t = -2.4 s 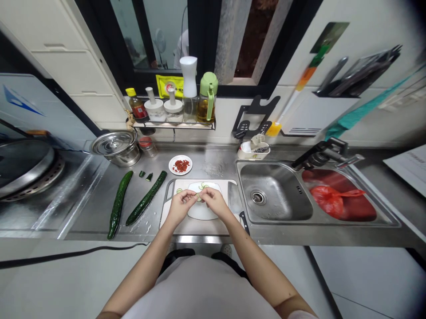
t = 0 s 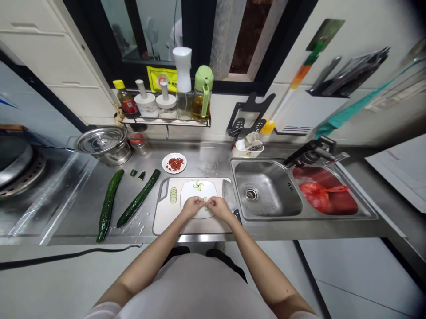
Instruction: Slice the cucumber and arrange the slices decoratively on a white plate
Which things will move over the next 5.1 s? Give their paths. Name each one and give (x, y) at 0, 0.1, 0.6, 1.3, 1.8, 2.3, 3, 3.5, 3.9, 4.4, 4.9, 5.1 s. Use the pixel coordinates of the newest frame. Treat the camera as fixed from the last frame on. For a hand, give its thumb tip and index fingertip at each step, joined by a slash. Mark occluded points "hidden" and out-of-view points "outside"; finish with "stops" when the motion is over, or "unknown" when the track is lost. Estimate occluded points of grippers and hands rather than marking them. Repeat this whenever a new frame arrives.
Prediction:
thin cucumber slice: (206, 206) (207, 204) (210, 195) (211, 197) (211, 197) (211, 196) (211, 196) (211, 196) hidden hidden hidden hidden
thin cucumber slice: (173, 201) (173, 201) (173, 201) (173, 201) (173, 201) (173, 201) (173, 200) (179, 197) (190, 195) (193, 195) (195, 197) (196, 198)
left hand: (206, 202)/(203, 204) (207, 201)/(205, 203) (208, 197)/(208, 198) (209, 196)/(208, 196) (209, 196)/(208, 197) (205, 203)/(204, 205) (174, 200)/(170, 200) (179, 196)/(175, 197) (189, 193)/(186, 191) (192, 193)/(190, 194) stops
right hand: (207, 204)/(207, 207) (209, 202)/(209, 206) (213, 198)/(213, 198) (214, 199)/(219, 201) (213, 199)/(218, 201) (217, 198)/(219, 200) (218, 196)/(218, 199) (212, 196)/(211, 197) (192, 192)/(192, 194) (194, 191)/(195, 194) stops

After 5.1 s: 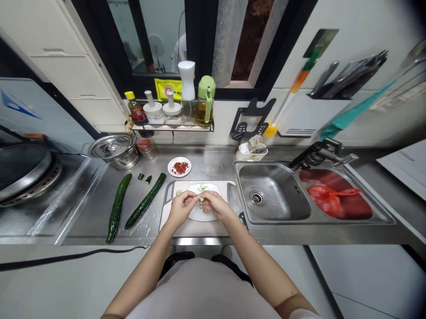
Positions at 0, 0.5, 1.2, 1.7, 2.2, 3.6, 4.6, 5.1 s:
thin cucumber slice: (200, 199) (199, 201) (200, 207) (200, 209) (200, 208) (208, 198) (216, 197) (217, 198)
left hand: (197, 198)/(196, 199) (196, 199)/(197, 199) (199, 203)/(196, 198) (200, 204)/(196, 194) (200, 203)/(196, 192) (207, 200)/(204, 199) (214, 200)/(213, 200) (212, 200)/(213, 201)
right hand: (200, 195)/(201, 197) (198, 196)/(198, 200) (199, 205)/(202, 207) (199, 205)/(200, 208) (200, 205)/(200, 207) (208, 197)/(214, 200) (220, 197)/(222, 199) (221, 198)/(222, 198)

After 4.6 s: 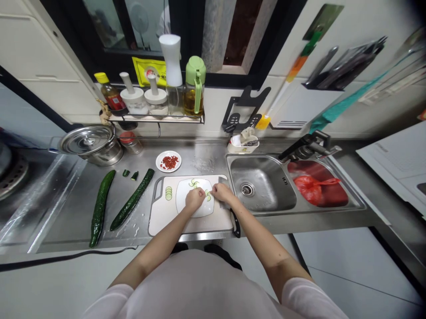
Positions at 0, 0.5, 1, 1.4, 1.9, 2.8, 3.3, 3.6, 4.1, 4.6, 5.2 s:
thin cucumber slice: (168, 198) (168, 198) (168, 198) (168, 198) (168, 198) (168, 198) (168, 198) (168, 198) (168, 198) (168, 198) (178, 199)
left hand: (205, 195)/(205, 195) (204, 195)/(205, 196) (203, 194)/(204, 193) (206, 193)/(205, 194) (206, 193)/(204, 194) (206, 193)/(204, 194) (206, 194)/(204, 194) (202, 193)/(201, 194) (169, 201)/(168, 203) (170, 198)/(165, 197) (177, 198)/(174, 197)
right hand: (212, 192)/(214, 194) (212, 193)/(213, 193) (213, 191)/(215, 192) (214, 192)/(216, 192) (213, 193)/(215, 193) (213, 194)/(216, 194) (211, 197)/(215, 196) (217, 192)/(220, 195) (219, 195)/(221, 200) (216, 197)/(217, 201) (200, 201)/(200, 199)

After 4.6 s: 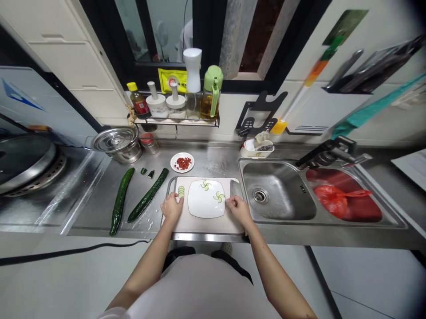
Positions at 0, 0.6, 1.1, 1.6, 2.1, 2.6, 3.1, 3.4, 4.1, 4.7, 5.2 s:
thin cucumber slice: (180, 197) (191, 198) (199, 199) (201, 199) (201, 202) (204, 205) (204, 212) stops
left hand: (182, 197)/(178, 197) (190, 197)/(187, 195) (199, 200)/(196, 199) (197, 199)/(198, 196) (200, 197)/(199, 192) (203, 201)/(203, 194) (201, 209)/(204, 207) (200, 207)/(203, 204) (203, 208)/(203, 208) stops
right hand: (228, 200)/(229, 204) (212, 201)/(212, 200) (201, 197)/(201, 198) (202, 197)/(202, 199) (204, 199)/(204, 202) (205, 201)/(207, 206) (207, 209)/(208, 213) (208, 209)/(208, 210) (207, 213)/(206, 213) stops

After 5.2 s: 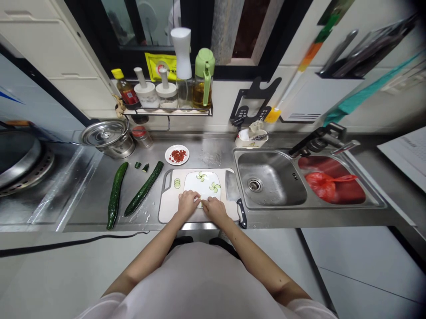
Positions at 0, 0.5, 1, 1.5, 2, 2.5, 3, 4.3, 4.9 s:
thin cucumber slice: (177, 186) (177, 186) (177, 186) (177, 186) (176, 184) (185, 182) (196, 183) stops
left hand: (199, 199)/(199, 198) (200, 199)/(200, 198) (180, 190)/(180, 189) (178, 185)/(175, 185) (177, 186)/(177, 185) (185, 181)/(182, 180) (195, 182)/(191, 180) (195, 178)/(197, 180) (198, 181)/(193, 174)
right hand: (204, 203)/(204, 205) (205, 201)/(204, 203) (213, 195)/(210, 194) (214, 196)/(210, 196) (215, 195)/(211, 196) (210, 190)/(208, 190) (196, 182)/(197, 183) (203, 180)/(203, 184) (199, 182)/(201, 188)

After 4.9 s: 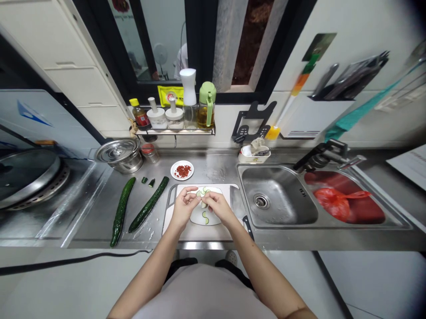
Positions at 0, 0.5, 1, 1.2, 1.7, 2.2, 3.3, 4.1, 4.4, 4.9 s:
thin cucumber slice: (202, 196) (201, 198) (203, 205) (204, 212) (204, 215) stops
left hand: (202, 196)/(197, 189) (203, 200)/(200, 190) (202, 205)/(198, 203) (202, 211)/(201, 210) (200, 215)/(202, 216) (200, 216)/(202, 217) (204, 214)/(202, 215) stops
right hand: (202, 198)/(205, 204) (203, 199)/(204, 204) (205, 203)/(207, 204) (208, 208)/(207, 210) (209, 212)/(207, 215) (209, 212)/(207, 215) (210, 215)/(212, 214) (211, 215)/(214, 215) (212, 216)/(214, 219) (220, 213)/(221, 217)

